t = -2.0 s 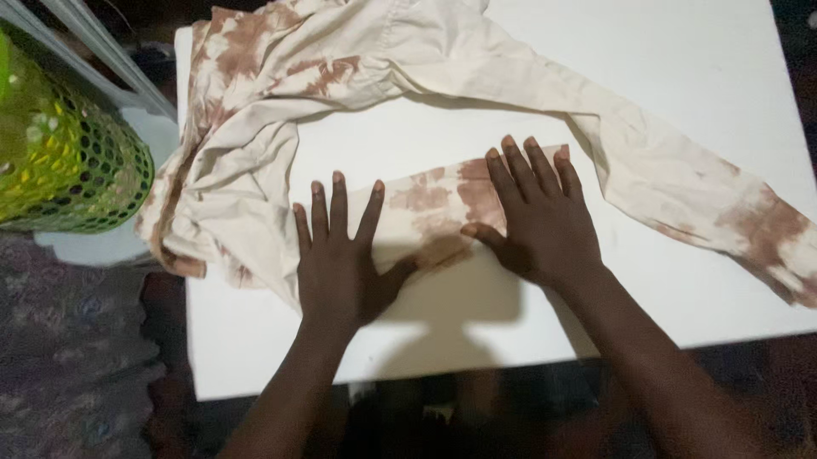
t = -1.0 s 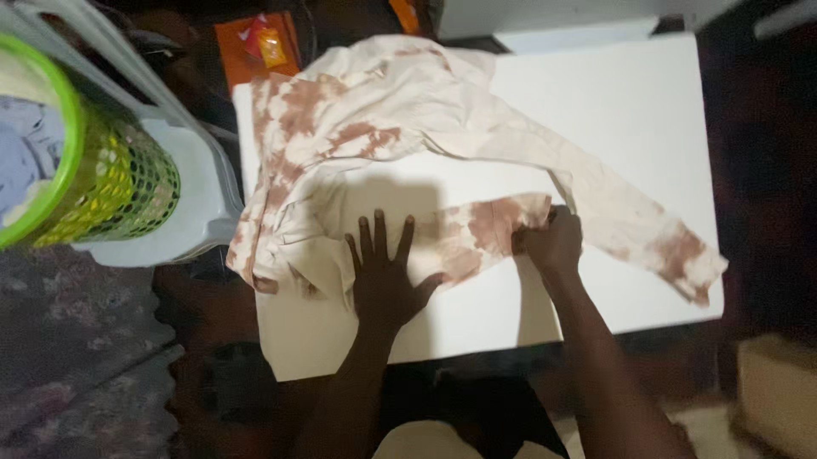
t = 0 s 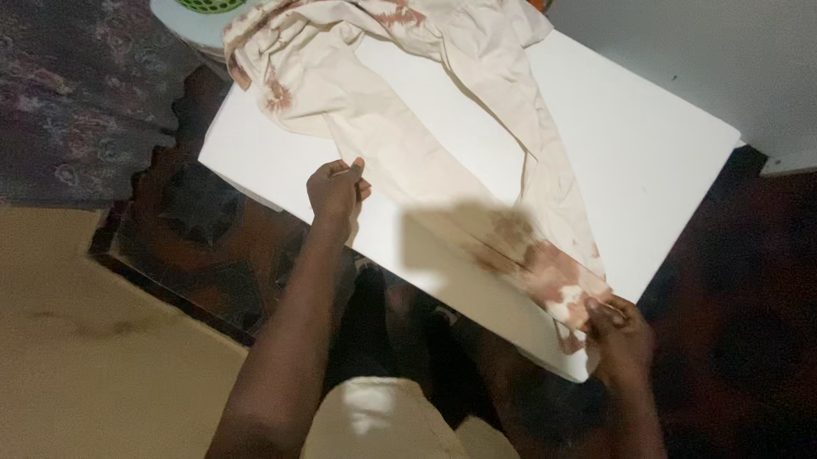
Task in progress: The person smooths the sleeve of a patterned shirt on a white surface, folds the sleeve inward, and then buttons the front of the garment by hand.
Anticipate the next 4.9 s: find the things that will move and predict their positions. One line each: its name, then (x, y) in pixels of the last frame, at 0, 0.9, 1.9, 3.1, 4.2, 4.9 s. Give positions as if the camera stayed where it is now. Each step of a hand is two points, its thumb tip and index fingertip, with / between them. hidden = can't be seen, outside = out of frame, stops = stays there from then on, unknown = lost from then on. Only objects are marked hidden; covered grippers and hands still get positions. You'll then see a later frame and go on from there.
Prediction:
cream and brown tie-dye shirt: (415, 32) (382, 75) (437, 43) outside (422, 4) (428, 9)
left hand: (361, 159)/(356, 169) (326, 126)/(297, 111) (491, 261)/(482, 207) (384, 70)/(397, 37) (374, 88)/(382, 51) (390, 70)/(403, 39)
right hand: (591, 305)/(599, 303) (625, 325)/(657, 317) (558, 299)/(582, 274) (461, 192)/(485, 167) (384, 170)/(451, 125) (383, 185)/(446, 123)

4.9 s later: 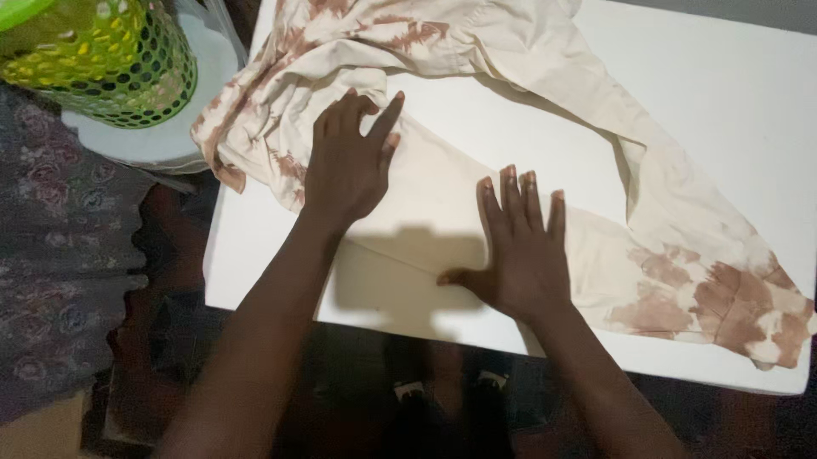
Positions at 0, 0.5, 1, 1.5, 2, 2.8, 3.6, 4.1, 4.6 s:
cream and brown tie-dye shirt: (421, 54) (430, 53) (437, 67) (442, 68) (435, 79) (452, 20) (434, 28) (428, 45) (433, 45)
left hand: (395, 142)/(397, 100) (399, 174)/(392, 169) (405, 275)/(412, 276) (441, 289)/(438, 284) (459, 284)/(463, 293) (443, 201)/(439, 206) (446, 150)/(420, 100) (449, 167)/(420, 104) (451, 163)/(423, 105)
right hand: (439, 282)/(487, 178) (578, 273)/(625, 226) (580, 237)/(580, 224) (616, 253)/(627, 247) (636, 249)/(628, 251) (587, 243)/(580, 222) (509, 239)/(546, 199) (509, 257)/(568, 197) (516, 256)/(575, 198)

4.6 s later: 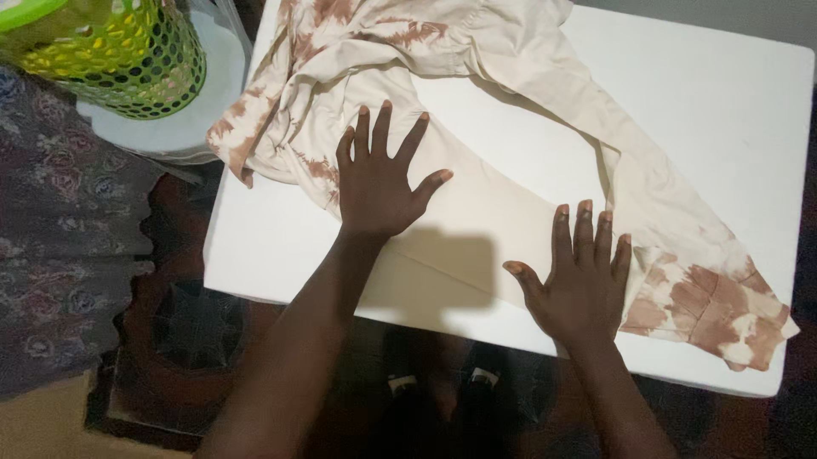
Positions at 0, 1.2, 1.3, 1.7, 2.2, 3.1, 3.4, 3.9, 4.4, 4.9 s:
cream and brown tie-dye shirt: (434, 57) (450, 37) (450, 35) (442, 21) (455, 16) outside outside (448, 11) (482, 24) (503, 51)
left hand: (448, 172)/(422, 115) (401, 217)/(372, 161) (403, 218)/(372, 162) (399, 223)/(365, 160) (400, 232)/(359, 169) (251, 51)/(246, 71) (303, 69)/(275, 43) (313, 50)/(315, 72) (410, 92)/(398, 66) (481, 231)/(477, 188)
right hand: (509, 265)/(568, 209) (527, 257)/(586, 202) (531, 259)/(590, 200) (536, 260)/(596, 197) (544, 270)/(605, 207) (525, 256)/(567, 215) (546, 253)/(574, 214) (591, 239)/(603, 229) (549, 166)/(546, 163) (564, 110)/(572, 117)

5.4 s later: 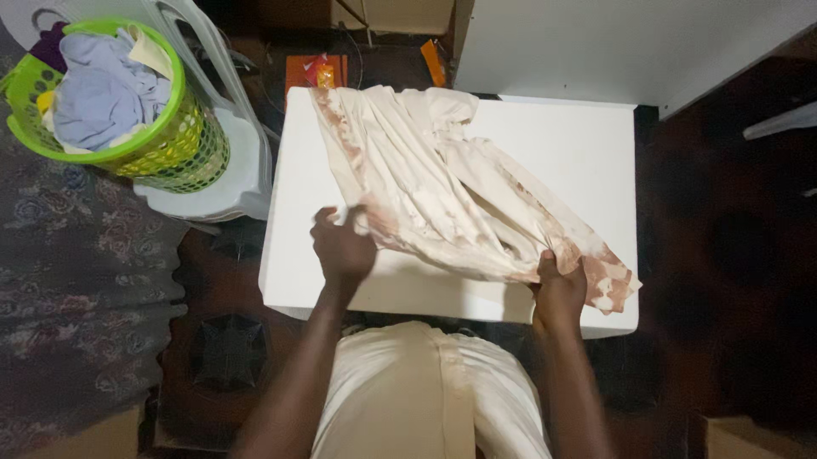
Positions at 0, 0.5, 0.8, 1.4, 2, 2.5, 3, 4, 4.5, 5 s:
cream and brown tie-dye shirt: (447, 198) (451, 203) (450, 202) (433, 198) (472, 168) (480, 147) (478, 179) (486, 191) (473, 182) (455, 178)
left hand: (366, 232)/(353, 207) (385, 208)/(375, 210) (389, 206)/(375, 209) (324, 235)/(331, 235) (326, 37)/(296, 49) (405, 216)/(394, 208) (423, 247)/(422, 232) (451, 255)/(464, 260) (416, 243)/(424, 243) (392, 268)/(402, 268)
right hand: (547, 253)/(551, 239) (525, 264)/(521, 254) (526, 267)/(526, 269) (501, 273)/(503, 284) (628, 65)/(625, 60) (537, 234)/(550, 236) (498, 257)/(504, 245) (453, 277)/(467, 247) (459, 273)/(453, 266) (442, 236)/(427, 230)

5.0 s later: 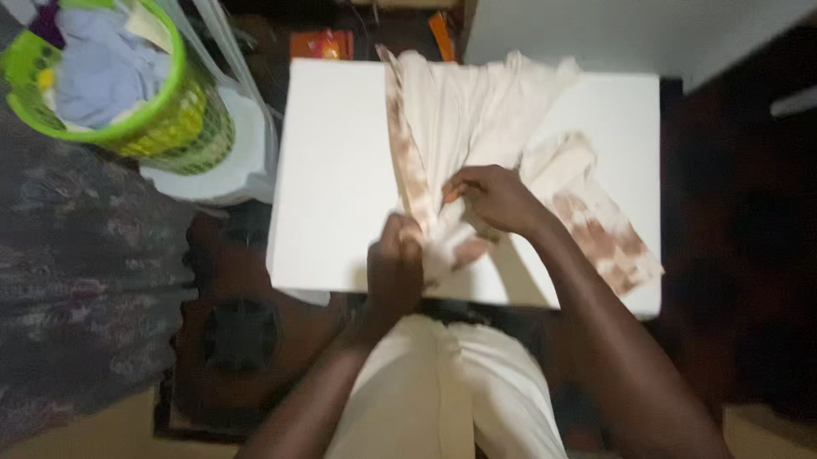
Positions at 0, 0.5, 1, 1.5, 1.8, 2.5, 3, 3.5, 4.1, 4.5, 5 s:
cream and brown tie-dye shirt: (472, 140) (482, 136) (469, 155) (450, 180) (454, 187) (445, 195) (440, 181) (446, 181) (463, 179) (469, 179) (475, 176)
left hand: (405, 233)/(414, 235) (420, 288)/(418, 280) (407, 312)/(405, 314) (344, 328)/(347, 325) (324, 286)/(331, 283) (350, 281)/(355, 286) (338, 283)/(344, 283) (404, 302)/(381, 297) (420, 291)/(404, 284) (411, 291)/(394, 286) (401, 294)/(387, 288)
right hand: (457, 203)/(442, 197) (433, 160)/(439, 143) (390, 160)/(398, 174) (437, 58)/(445, 51) (527, 90)/(546, 75) (457, 166)/(464, 164) (468, 192)/(476, 188) (444, 218)/(444, 230) (451, 203)/(450, 216) (528, 164)/(517, 162) (591, 138)/(589, 139)

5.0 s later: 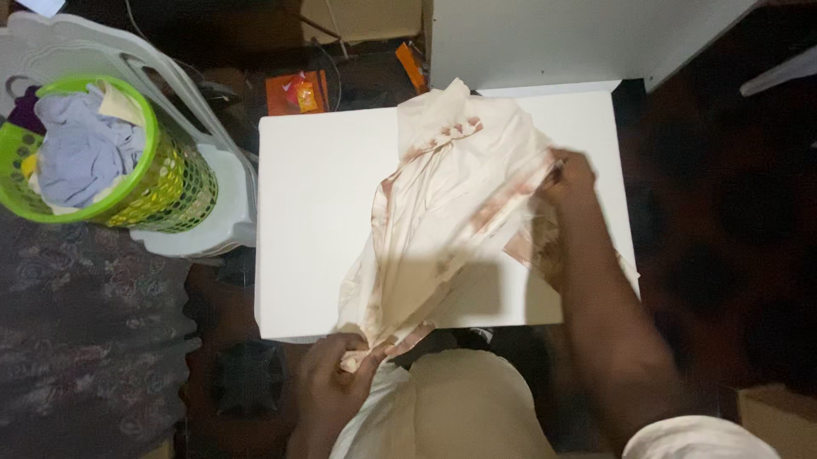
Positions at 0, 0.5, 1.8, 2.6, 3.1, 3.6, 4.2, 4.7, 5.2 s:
cream and brown tie-dye shirt: (440, 210) (446, 208) (545, 168) (293, 162) (378, 180) (389, 194) (383, 204) stops
left hand: (376, 356)/(361, 351) (383, 345)/(362, 348) (395, 322)/(384, 301) unknown
right hand: (556, 150)/(554, 150) (547, 116)/(549, 107) (799, 46)/(787, 36) (531, 225)/(531, 230) (474, 266)/(492, 254) (487, 259)/(487, 244) (509, 274)/(501, 270) (516, 258)/(506, 250) (516, 277)/(518, 268)

